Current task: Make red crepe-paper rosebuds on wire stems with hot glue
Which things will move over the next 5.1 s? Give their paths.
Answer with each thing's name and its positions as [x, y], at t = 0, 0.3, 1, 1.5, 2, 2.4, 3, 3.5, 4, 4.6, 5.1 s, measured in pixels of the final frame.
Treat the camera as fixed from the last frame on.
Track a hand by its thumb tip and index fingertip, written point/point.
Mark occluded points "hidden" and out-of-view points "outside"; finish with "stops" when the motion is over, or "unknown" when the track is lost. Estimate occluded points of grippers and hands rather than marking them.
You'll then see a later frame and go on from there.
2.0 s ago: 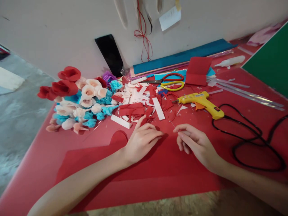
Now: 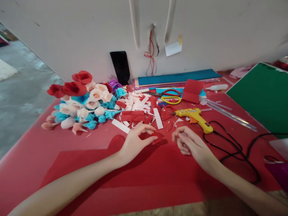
red crepe-paper petal: [157, 138] [156, 135] [151, 135] [152, 135] [150, 132] [151, 137] [152, 139] [151, 139] [150, 138] [152, 141] [150, 142]
thin wire stem: [176, 128] hidden hidden hidden hidden hidden hidden hidden hidden hidden [162, 141]
left hand: [155, 136]/[154, 131] [155, 136]/[152, 134] [154, 135]/[155, 135] [153, 136]/[153, 135] [149, 131]/[153, 130] [154, 139]/[157, 137] [153, 141]/[158, 139] [153, 139]/[155, 141] [152, 138]/[155, 138] [148, 133]/[155, 138] [146, 131]/[149, 137]
right hand: [177, 133]/[176, 138] [159, 137]/[159, 135] [160, 131]/[156, 138] [160, 135]/[157, 138] [164, 138]/[157, 138] [163, 144]/[153, 136] [163, 144]/[154, 141] [160, 144]/[160, 156] [164, 143]/[163, 158] [159, 142]/[165, 160] [160, 142]/[164, 160]

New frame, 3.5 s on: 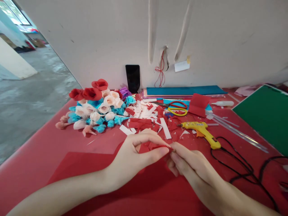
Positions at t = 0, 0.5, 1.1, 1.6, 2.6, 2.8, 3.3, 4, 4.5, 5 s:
red crepe-paper petal: [164, 149] [163, 148] [166, 151] [164, 152] [162, 158] [162, 158] [162, 159] [163, 160] [163, 162] [163, 168]
thin wire stem: hidden hidden hidden [173, 152] [171, 158] [171, 158] [171, 158] [180, 174] [180, 168] [178, 174]
left hand: [167, 149]/[168, 151] [165, 148]/[169, 148] [163, 143]/[169, 148] [161, 140]/[164, 147] [162, 145]/[160, 151] [161, 147]/[160, 152] [163, 147]/[163, 150] [162, 149]/[164, 155] [162, 151]/[163, 157] [160, 156]/[163, 162]
right hand: [172, 154]/[171, 167] [177, 154]/[173, 170] [172, 153]/[176, 172] [172, 153]/[175, 171] [174, 160]/[176, 176] [171, 158]/[172, 173] [169, 160]/[168, 173] [170, 159]/[172, 173] [168, 163]/[175, 183] [170, 169]/[183, 192]

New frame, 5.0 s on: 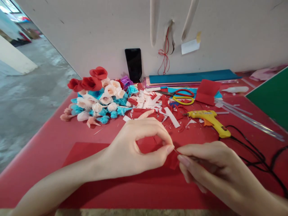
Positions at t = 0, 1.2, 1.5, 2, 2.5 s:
yellow hot glue gun: [209, 118] [209, 118] [209, 118] [211, 117] [229, 109]
red crepe-paper petal: [172, 158] [170, 155] [168, 148] [166, 143] [156, 145]
thin wire stem: [190, 165] [192, 167] [194, 164] [194, 164] [183, 174]
left hand: [169, 146]/[172, 152] [167, 144]/[170, 149] [166, 138]/[167, 144] [163, 133]/[165, 138] [154, 131]/[154, 137]
right hand: [179, 159]/[195, 182] [195, 135]/[182, 147] [214, 118]/[212, 116] [214, 120]/[213, 116] [212, 135]/[225, 118]

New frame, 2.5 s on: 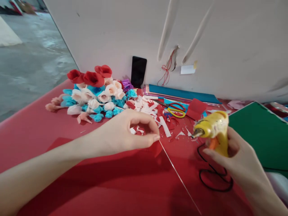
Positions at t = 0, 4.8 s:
thin wire stem: [179, 176] [160, 173]
left hand: [156, 136]/[156, 141] [153, 146]/[151, 151]

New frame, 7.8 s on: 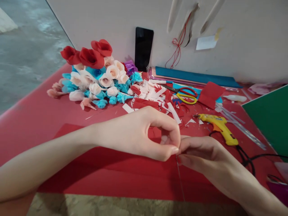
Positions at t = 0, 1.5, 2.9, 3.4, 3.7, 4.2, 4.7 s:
red crepe-paper petal: hidden hidden [194, 126] [182, 131] [179, 126] [180, 129] [179, 131]
left hand: [173, 150]/[171, 155] [170, 144]/[162, 147] [186, 137]/[206, 134] [193, 137]/[194, 138] [189, 131]/[192, 133] [194, 137]/[196, 137] [193, 139]/[194, 140]
right hand: [176, 158]/[173, 162] [174, 151]/[172, 152] [197, 132]/[197, 134] [189, 137]/[191, 140] [189, 140]/[187, 137] [188, 144]/[189, 145] [188, 147]/[191, 149]

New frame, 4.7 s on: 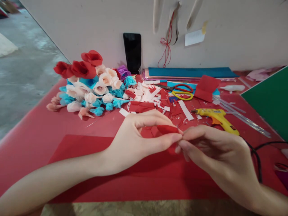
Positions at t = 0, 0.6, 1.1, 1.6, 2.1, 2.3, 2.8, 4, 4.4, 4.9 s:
red crepe-paper petal: [168, 130] [168, 128] [167, 128] [167, 127] [167, 127] [166, 126] [168, 128] [166, 124] [165, 125] [165, 121]
left hand: [180, 137]/[181, 138] [181, 136]/[177, 138] [178, 134]/[175, 136] [178, 133]/[175, 135] [177, 132]/[175, 135] [176, 131]/[177, 134] [180, 134]/[181, 138] [178, 130]/[175, 134] [178, 131]/[175, 136] [174, 125]/[178, 129]
right hand: [178, 145]/[180, 147] [177, 146]/[179, 145] [175, 144]/[177, 145] [173, 143]/[176, 144] [174, 142]/[176, 144] [176, 141]/[175, 138] [174, 143]/[177, 141] [174, 140]/[175, 140] [173, 141]/[172, 140] [172, 138]/[173, 139]

